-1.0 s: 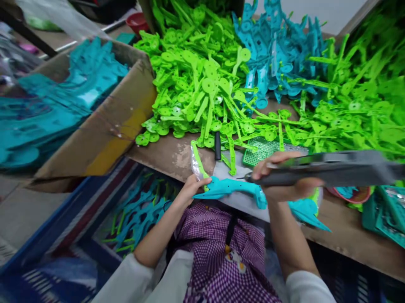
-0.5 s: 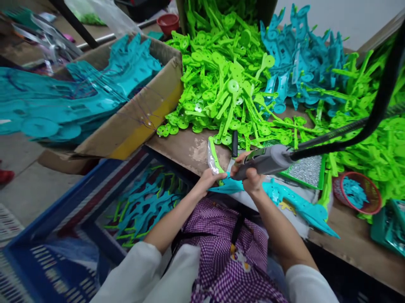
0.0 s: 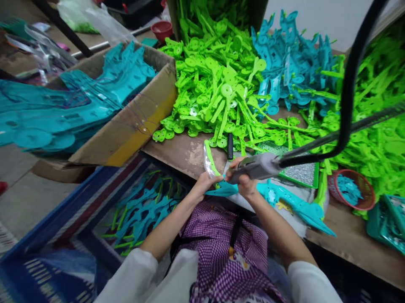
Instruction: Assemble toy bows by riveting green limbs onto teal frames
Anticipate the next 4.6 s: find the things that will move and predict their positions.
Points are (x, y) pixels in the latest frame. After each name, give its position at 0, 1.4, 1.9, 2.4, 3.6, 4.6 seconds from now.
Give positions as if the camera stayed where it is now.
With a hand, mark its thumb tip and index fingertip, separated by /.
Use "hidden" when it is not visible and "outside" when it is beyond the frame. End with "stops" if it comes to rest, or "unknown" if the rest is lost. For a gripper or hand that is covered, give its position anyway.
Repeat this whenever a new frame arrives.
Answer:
gray corded electric screwdriver: (256, 167) (332, 156) (285, 183) (244, 182) (333, 142) (319, 151)
left hand: (224, 177)/(222, 176) (213, 187)/(208, 186) (213, 187)/(206, 189) (213, 188)/(206, 190) (211, 186)/(212, 184) (209, 182)/(206, 185)
right hand: (242, 177)/(233, 169) (318, 155)/(303, 151) (278, 198)/(249, 177) (228, 194)/(218, 177) (307, 145)/(300, 146) (301, 151)/(294, 149)

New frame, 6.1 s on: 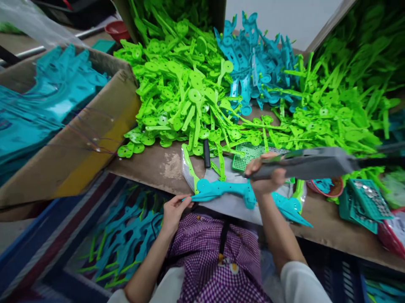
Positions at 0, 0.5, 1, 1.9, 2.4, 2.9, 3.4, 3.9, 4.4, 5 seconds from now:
gray corded electric screwdriver: (302, 165) (287, 151) (303, 156) (332, 166) (274, 175) (271, 172) (301, 153) (304, 154) (362, 199) outside
teal toy bow with green limbs: (248, 193) (252, 190) (253, 189) (253, 190) (251, 190) (253, 190) (254, 190) (254, 190) (256, 189) (259, 189)
right hand: (271, 165)/(256, 156) (270, 151)/(264, 148) (284, 156)/(276, 151) (306, 168)/(291, 154) (255, 183)/(241, 170) (255, 178)/(247, 167) (284, 154)/(277, 151) (289, 154)/(279, 150) (343, 202)/(315, 180) (384, 225)/(345, 201)

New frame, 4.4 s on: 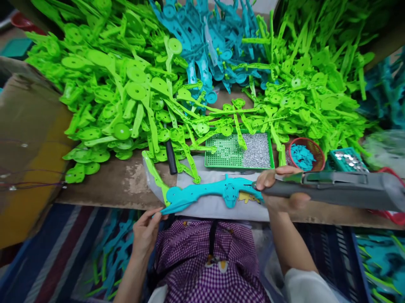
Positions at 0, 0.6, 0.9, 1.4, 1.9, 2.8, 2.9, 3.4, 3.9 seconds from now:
gray corded electric screwdriver: (329, 190) (400, 216) outside (359, 188) (398, 202) (343, 177) (338, 177) (345, 140) (322, 115)
teal toy bow with green limbs: (229, 189) (233, 188) (235, 187) (239, 188) (252, 194) (229, 194) (230, 198) (221, 200) (218, 199)
left hand: (161, 214)/(160, 209) (160, 211)/(157, 208) (160, 210)/(157, 207) (162, 210)/(157, 207) (166, 217)/(145, 205) (271, 213)/(282, 193) (274, 219)/(286, 198) (270, 228)/(287, 206) (268, 227)/(281, 200)
right hand: (307, 200)/(279, 173) (356, 215)/(316, 189) (378, 217)/(334, 188) (335, 189)/(316, 167) (362, 205)/(328, 184) (320, 181)/(312, 185) (314, 179)/(310, 183) (329, 165)/(349, 151) (300, 186)/(283, 186)

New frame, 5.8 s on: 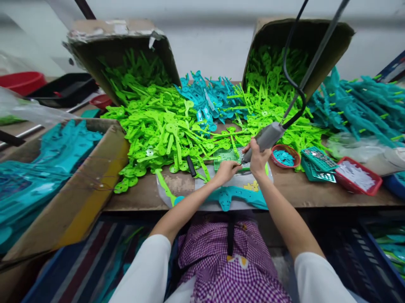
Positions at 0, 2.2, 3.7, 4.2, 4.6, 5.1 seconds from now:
gray corded electric screwdriver: (265, 140) (250, 138) (292, 157) (291, 159) (320, 170) (311, 172)
left hand: (242, 168)/(241, 169) (254, 202)/(257, 191) (256, 186)/(257, 180) (256, 191)/(258, 183) (251, 201)/(256, 190) (252, 202)/(257, 192)
right hand: (254, 139)/(250, 143) (241, 138)/(240, 142) (280, 158)/(272, 154) (281, 160)/(271, 158) (303, 170)/(292, 168) (290, 173)/(280, 169)

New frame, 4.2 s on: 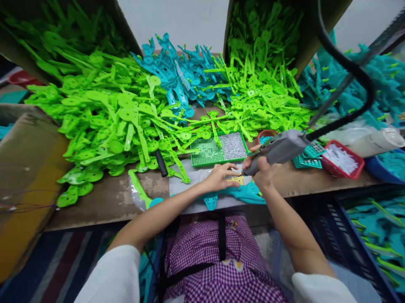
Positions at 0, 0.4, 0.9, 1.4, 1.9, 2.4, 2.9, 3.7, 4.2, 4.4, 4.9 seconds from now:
gray corded electric screwdriver: (277, 151) (312, 163) (298, 166) (293, 167) (288, 157) (236, 122) (238, 122) (235, 110) (231, 116) (232, 117) (239, 114)
left hand: (239, 188)/(241, 178) (234, 199)/(240, 185) stops
right hand: (265, 156)/(254, 152) (292, 168)/(278, 163) (276, 173)/(264, 165) (273, 171)/(265, 169) (275, 165)/(264, 162) (225, 126)/(222, 130) (227, 125)/(222, 125) (223, 112)/(219, 116) (220, 121)/(218, 124) (220, 120)/(218, 124) (228, 116)/(224, 115)

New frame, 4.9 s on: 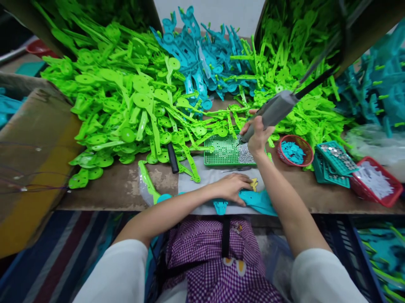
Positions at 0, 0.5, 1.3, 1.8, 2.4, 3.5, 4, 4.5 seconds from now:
gray corded electric screwdriver: (270, 114) (395, 220) (390, 227) outside outside (331, 185) (344, 182) (361, 205)
teal toy bow with green limbs: (220, 202) (223, 200) (226, 203) (243, 204) (236, 202) (238, 206) (249, 200) (237, 195)
left hand: (246, 207)/(255, 191) (245, 205)/(255, 188) (245, 203)/(256, 188) (287, 224)/(282, 220) (286, 203)/(287, 208) (292, 208)/(287, 209) (296, 222)/(289, 224) (285, 210)/(280, 209)
right hand: (258, 115)/(249, 113) (359, 225)/(323, 200) (345, 226)/(316, 203) (341, 197)/(325, 191) (354, 203)/(329, 200) (309, 186)/(293, 188) (363, 204)/(307, 194) (322, 207)/(302, 193)

